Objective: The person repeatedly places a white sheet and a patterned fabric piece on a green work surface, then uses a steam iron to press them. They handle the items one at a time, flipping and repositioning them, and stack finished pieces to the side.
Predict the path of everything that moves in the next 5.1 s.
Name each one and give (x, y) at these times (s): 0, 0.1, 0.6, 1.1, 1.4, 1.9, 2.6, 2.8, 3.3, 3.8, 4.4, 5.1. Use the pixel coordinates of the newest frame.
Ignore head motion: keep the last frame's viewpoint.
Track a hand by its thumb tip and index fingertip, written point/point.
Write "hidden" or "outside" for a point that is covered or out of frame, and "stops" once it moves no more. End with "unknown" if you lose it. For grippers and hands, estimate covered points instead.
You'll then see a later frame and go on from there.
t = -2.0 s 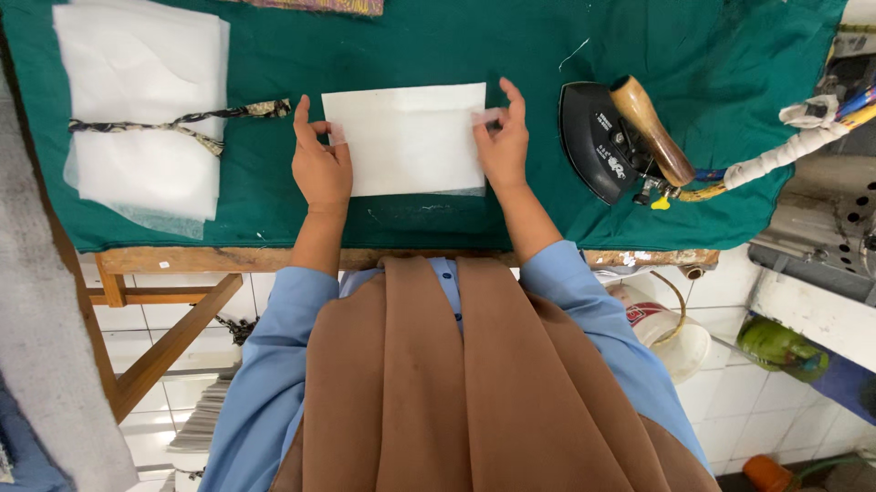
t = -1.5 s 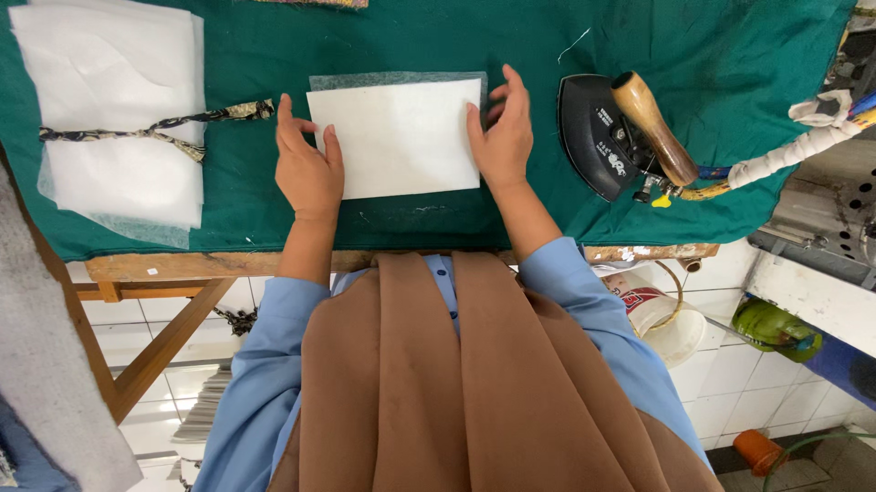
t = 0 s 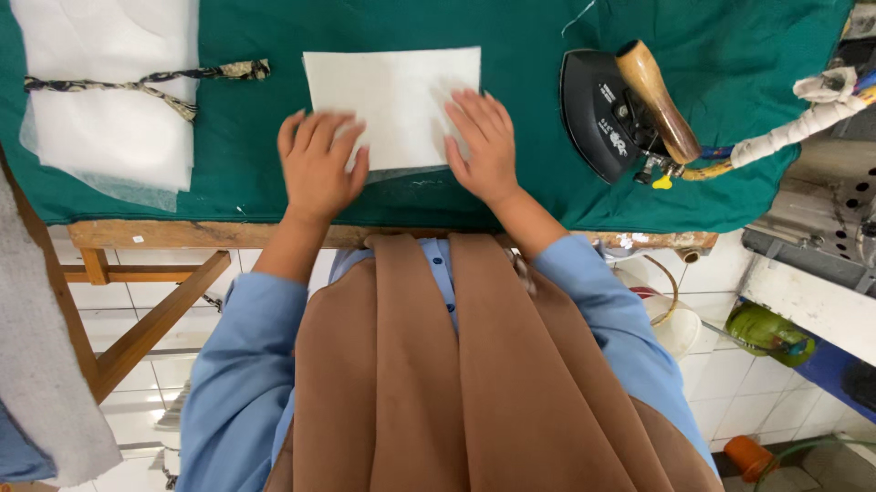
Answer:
pink and yellow patterned fabric piece: outside outside outside outside outside outside (452, 232) (438, 180) (404, 134) (394, 133) stops
left hand: (363, 151)/(356, 128) (373, 132)/(361, 99) (380, 129)/(346, 68) (354, 84)/(339, 50) outside outside (413, 209)/(447, 191) (385, 172)/(385, 166) (338, 121)/(322, 113) (325, 129)/(311, 107) (329, 128)/(320, 97) (389, 146)/(358, 100)
right hand: (449, 141)/(447, 109) (440, 123)/(442, 85) (425, 117)/(443, 61) (421, 119)/(437, 65) (436, 131)/(442, 89) (452, 99)/(448, 55) (487, 205)/(471, 180) (513, 157)/(509, 133) (466, 116)/(488, 73) (466, 115)/(483, 76) (469, 113)/(469, 94) (437, 124)/(449, 78)

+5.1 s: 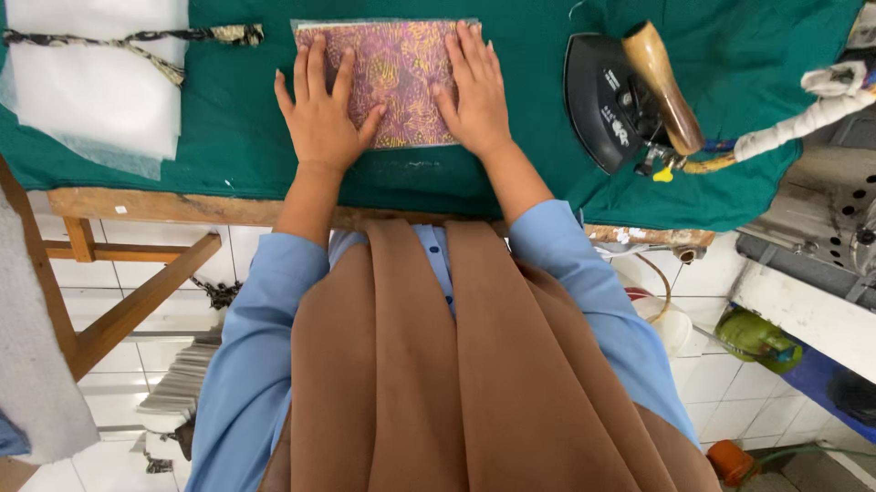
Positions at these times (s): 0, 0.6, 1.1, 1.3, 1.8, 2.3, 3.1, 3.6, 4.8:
black steam iron with wooden handle: (626, 101) (626, 101) (626, 101) (626, 101) (612, 98) (493, 85) (496, 84) (545, 75) (361, 62)
left hand: (381, 110)/(350, 57) (375, 107)/(343, 51) (347, 116)/(318, 41) (349, 118)/(320, 40) (342, 127)/(309, 35) (339, 90)/(325, 31) (343, 104)/(333, 31) (322, 103)/(307, 38) outside
right hand: (433, 88)/(448, 38) (476, 105)/(488, 59) (415, 103)/(430, 43) (418, 102)/(433, 43) (628, 80)/(662, 54) (529, 88)/(530, 64) (525, 86)/(533, 72) (566, 75)/(585, 48) (384, 73)/(397, 19)

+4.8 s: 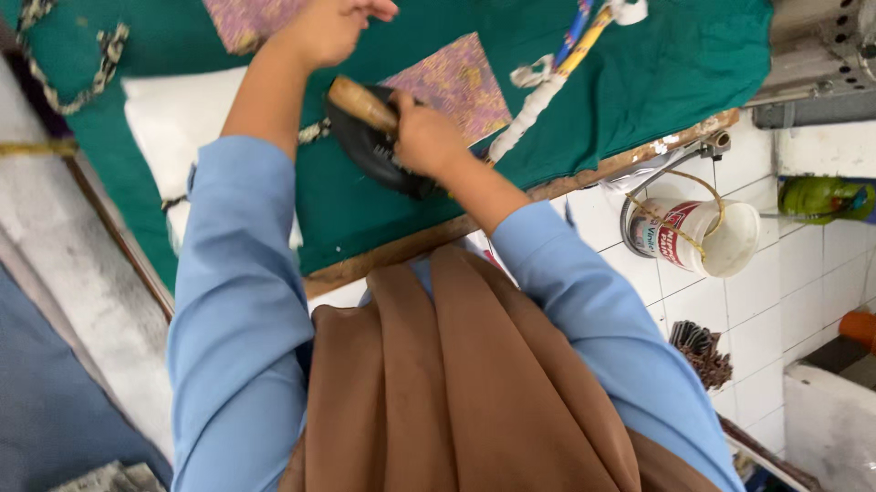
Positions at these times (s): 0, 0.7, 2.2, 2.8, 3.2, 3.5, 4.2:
black steam iron with wooden handle: (381, 134) (394, 163) (555, 124) (597, 66) stops
pink and yellow patterned fabric piece: (445, 96) (445, 96) (445, 96) (407, 149) outside outside outside
left hand: (371, 10)/(401, 5) (397, 69)/(422, 78) (388, 200)/(368, 177) (379, 208)/(366, 199) (364, 244)/(338, 225) (334, 326)/(315, 332) (392, 362)/(380, 358)
right hand: (403, 135)/(396, 89) (408, 181)/(382, 132) (580, 106)/(572, 74) (515, 120)/(539, 56) outside outside outside

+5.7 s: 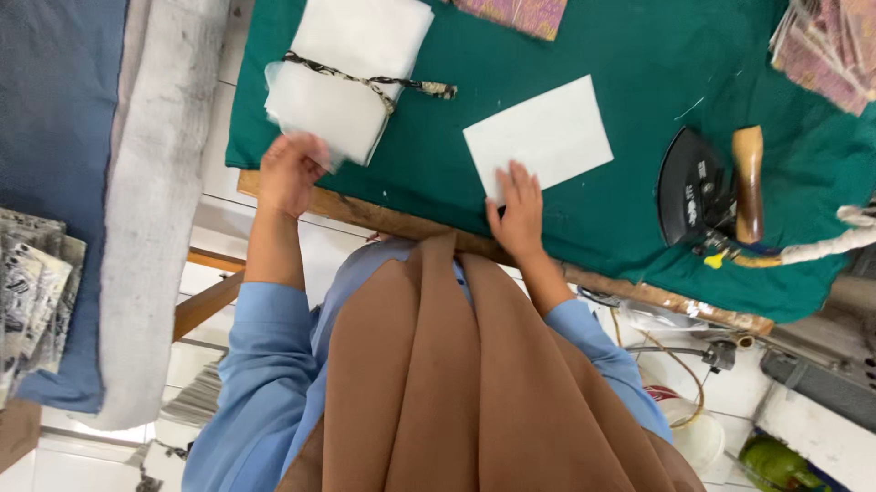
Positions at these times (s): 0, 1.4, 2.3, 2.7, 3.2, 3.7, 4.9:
white rectangular sheet: (539, 139) (522, 149) (542, 175) (513, 177) (536, 184) stops
translucent adhesive web sheet: (335, 89) (433, 88) (467, 209) (482, 202) (508, 227) (534, 174) (530, 190)
left hand: (309, 143)/(310, 143) (343, 140)/(338, 107) (466, 208)/(480, 198) (476, 209)/(478, 210) (505, 229)/(516, 223) (507, 162)/(500, 126) (490, 178)/(488, 154)
right hand: (491, 205)/(501, 178) (436, 110)/(438, 71) (589, 190)/(633, 169) (557, 205)/(586, 192) (570, 229)/(546, 233) (599, 194)/(606, 179) (604, 209)/(616, 193)

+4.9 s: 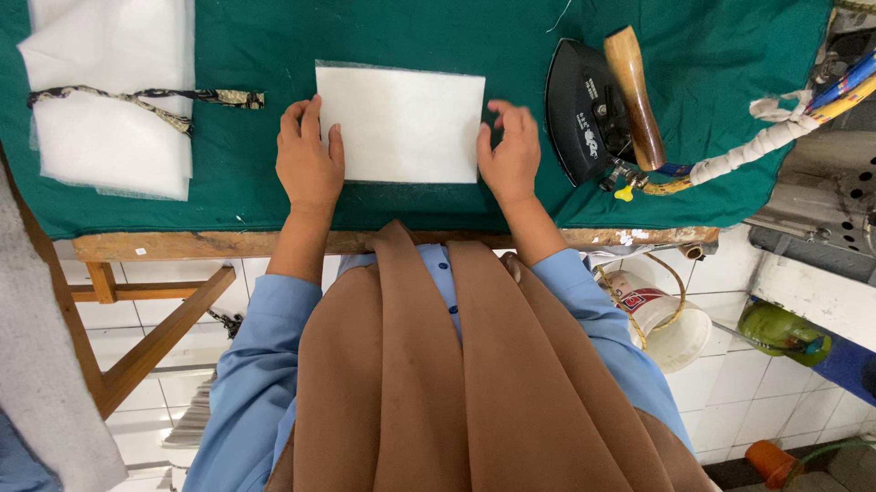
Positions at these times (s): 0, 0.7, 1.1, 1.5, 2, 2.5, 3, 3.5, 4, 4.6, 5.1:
pink and yellow patterned fabric piece: outside outside outside outside outside outside (406, 80) (411, 139) (411, 135) (412, 131) (432, 147)
left hand: (335, 125)/(316, 95) (362, 121)/(344, 82) outside outside outside (361, 25)/(360, 4) (345, 122)/(370, 101) (346, 151)/(331, 131) (345, 145)/(341, 122) (353, 146)/(337, 115) (407, 148)/(378, 92)
right hand: (482, 127)/(489, 105) (445, 127)/(457, 78) (494, 129)/(506, 95) (493, 117)/(509, 82) (419, 85)/(421, 67) outside (492, 96)/(462, 78) (503, 132)/(498, 126) (481, 136)/(494, 120) (480, 134)/(492, 115) (523, 121)/(537, 85)

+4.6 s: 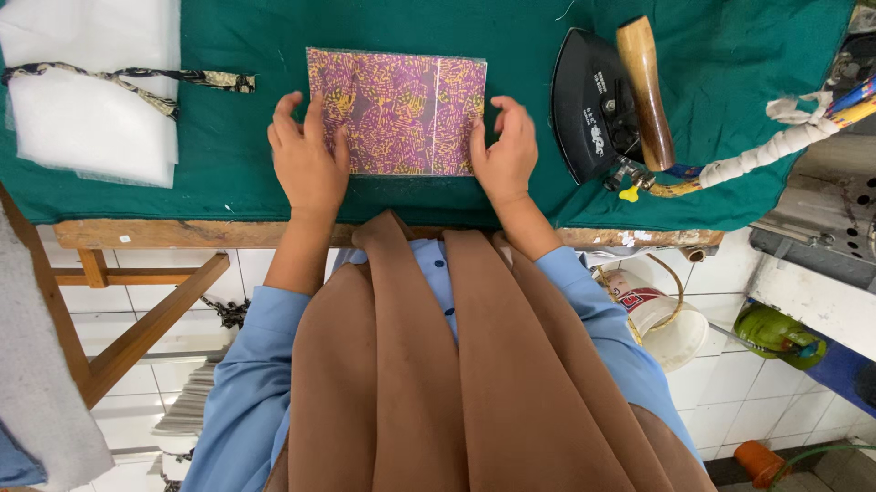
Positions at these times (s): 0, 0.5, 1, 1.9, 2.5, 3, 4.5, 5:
black steam iron with wooden handle: (606, 107) (606, 107) (614, 110) (520, 118) (453, 110) (430, 42) (503, 181) (559, 132)
pink and yellow patterned fabric piece: (398, 113) (417, 131) stops
left hand: (341, 131)/(324, 97) (399, 135)/(368, 74) (375, 126)/(363, 77) (358, 116)/(353, 55) (374, 194)/(375, 171) (378, 195)/(378, 163) (380, 97)/(383, 50) (415, 146)/(390, 82)
right hand: (476, 122)/(490, 102) (521, 109)/(538, 70) (625, 92)/(632, 92) (544, 122)/(554, 105) (486, 124)/(476, 89) (451, 34)/(462, 9) (529, 192)/(541, 144) (591, 138)/(601, 123)

